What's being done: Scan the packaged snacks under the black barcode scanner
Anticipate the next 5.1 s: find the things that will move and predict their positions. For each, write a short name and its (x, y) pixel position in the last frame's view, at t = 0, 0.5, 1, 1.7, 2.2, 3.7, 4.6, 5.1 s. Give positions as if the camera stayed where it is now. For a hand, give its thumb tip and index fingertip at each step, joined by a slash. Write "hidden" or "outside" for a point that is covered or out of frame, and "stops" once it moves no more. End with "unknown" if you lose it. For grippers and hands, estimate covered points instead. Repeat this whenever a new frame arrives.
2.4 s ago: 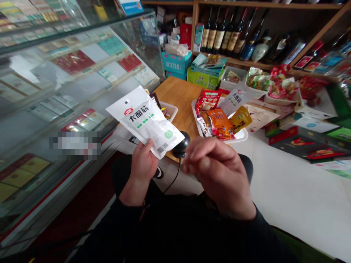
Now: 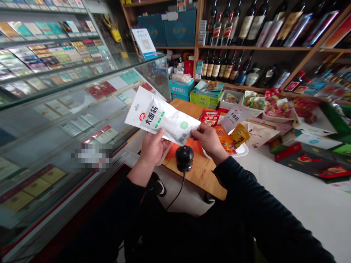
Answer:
large white snack pouch: (162, 118) (172, 123) (172, 128) (173, 129) (174, 124) (293, 133) (240, 125) (244, 132)
left hand: (165, 128)/(164, 123) (160, 125)/(159, 123) (162, 129)/(160, 128) (163, 130)/(162, 129) (165, 123)/(163, 123) (251, 131)/(249, 134) (243, 132)/(242, 135) (248, 138)/(246, 136)
right hand: (190, 131)/(193, 133) (194, 132)/(196, 135) (193, 137)/(195, 140) (194, 137)/(195, 139) (196, 134)/(196, 137) (272, 143)/(267, 146) (246, 141)/(244, 142) (244, 146)/(250, 146)

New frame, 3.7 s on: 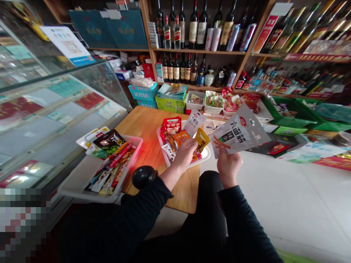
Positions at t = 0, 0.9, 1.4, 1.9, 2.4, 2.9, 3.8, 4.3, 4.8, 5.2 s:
large white snack pouch: (239, 132) (200, 128) (205, 135) (197, 122) stops
left hand: (200, 142)/(201, 144) (198, 139)/(199, 142) (198, 150)/(199, 146) (138, 177)/(142, 171) (92, 193)/(97, 188) (88, 206)/(92, 201) (104, 197)/(109, 192) (96, 170)/(95, 167) (94, 159)/(97, 161) (71, 158)/(82, 157)
right hand: (223, 148)/(221, 150) (205, 146)/(204, 146) (203, 152)/(209, 149) (192, 157)/(194, 158) (196, 148)/(196, 151) (192, 173)/(193, 174) (184, 184)/(185, 185) (182, 184)/(183, 185) (179, 183)/(181, 183) (156, 166)/(160, 166)

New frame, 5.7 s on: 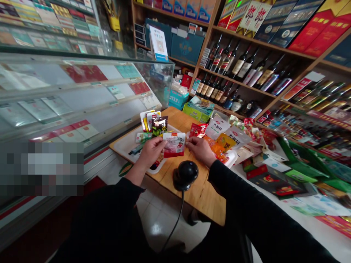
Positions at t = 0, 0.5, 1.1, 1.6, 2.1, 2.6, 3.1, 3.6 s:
small white and red snack packet: (174, 144) (178, 146) (182, 146) (182, 147) (189, 147) (203, 146) (222, 138) (224, 140)
left hand: (168, 142)/(169, 144) (171, 140)/(171, 140) (175, 149)/(175, 152) (175, 150)/(175, 152) (181, 149)/(181, 150) (195, 149)/(194, 151) (216, 138)/(213, 143) (218, 142)/(221, 138)
right hand: (186, 143)/(186, 145) (188, 150)/(185, 149) (190, 148)/(187, 149) (190, 150)/(188, 152) (195, 150)/(192, 149) (209, 149)/(207, 151) (227, 142)/(225, 146) (229, 145)/(226, 139)

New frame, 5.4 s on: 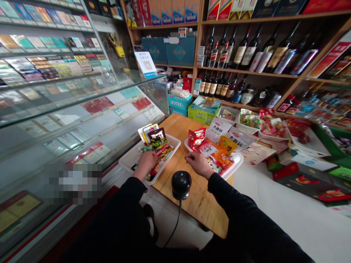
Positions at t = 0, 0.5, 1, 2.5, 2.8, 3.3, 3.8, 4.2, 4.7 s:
thin red snack stick: (162, 150) (165, 152) (179, 161) (184, 164) (184, 164) (184, 164) (184, 164) (185, 165) (189, 163)
left hand: (157, 156)/(156, 157) (158, 157)/(157, 157) (166, 166)/(166, 162) (173, 163)/(171, 163) (173, 163)/(171, 163) (173, 164)/(171, 163) (173, 164)/(171, 163) (173, 164)/(171, 163) (178, 162)/(176, 161)
right hand: (188, 159)/(186, 160) (190, 157)/(190, 154) (193, 156)/(192, 158) (198, 164)/(199, 163) (198, 165)/(199, 163) (198, 165)/(199, 163) (198, 165)/(199, 164) (199, 165)/(200, 164) (204, 166)/(204, 165)

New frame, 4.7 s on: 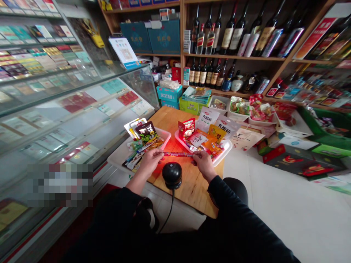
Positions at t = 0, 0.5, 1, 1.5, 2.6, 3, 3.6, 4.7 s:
thin red snack stick: (178, 154) (187, 150) (196, 149) (207, 148) (194, 146) stops
small yellow snack packet: hidden hidden hidden hidden hidden (148, 143) (146, 140) (164, 148)
left hand: (165, 153)/(164, 153) (175, 147)/(173, 147) (184, 146)/(183, 147) (194, 145)/(193, 144) (147, 150)/(147, 150) (143, 146)/(145, 144) (143, 151)/(148, 145) (154, 160)/(156, 156)
right hand: (192, 155)/(193, 155) (200, 152)/(201, 152) (207, 151)/(207, 151) unknown

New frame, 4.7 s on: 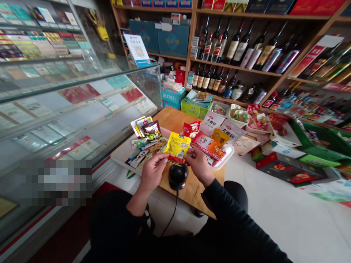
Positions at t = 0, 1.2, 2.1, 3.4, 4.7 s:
small yellow snack packet: (177, 148) (178, 146) (178, 149) (210, 149) (211, 158)
left hand: (167, 159)/(168, 155) (169, 152)/(168, 149) (168, 153)/(168, 151) (202, 148)/(202, 149) (208, 156)/(211, 159)
right hand: (184, 155)/(186, 155) (186, 150)/(187, 155) (185, 153)/(185, 157) (217, 155)/(217, 159) (220, 167)/(218, 167)

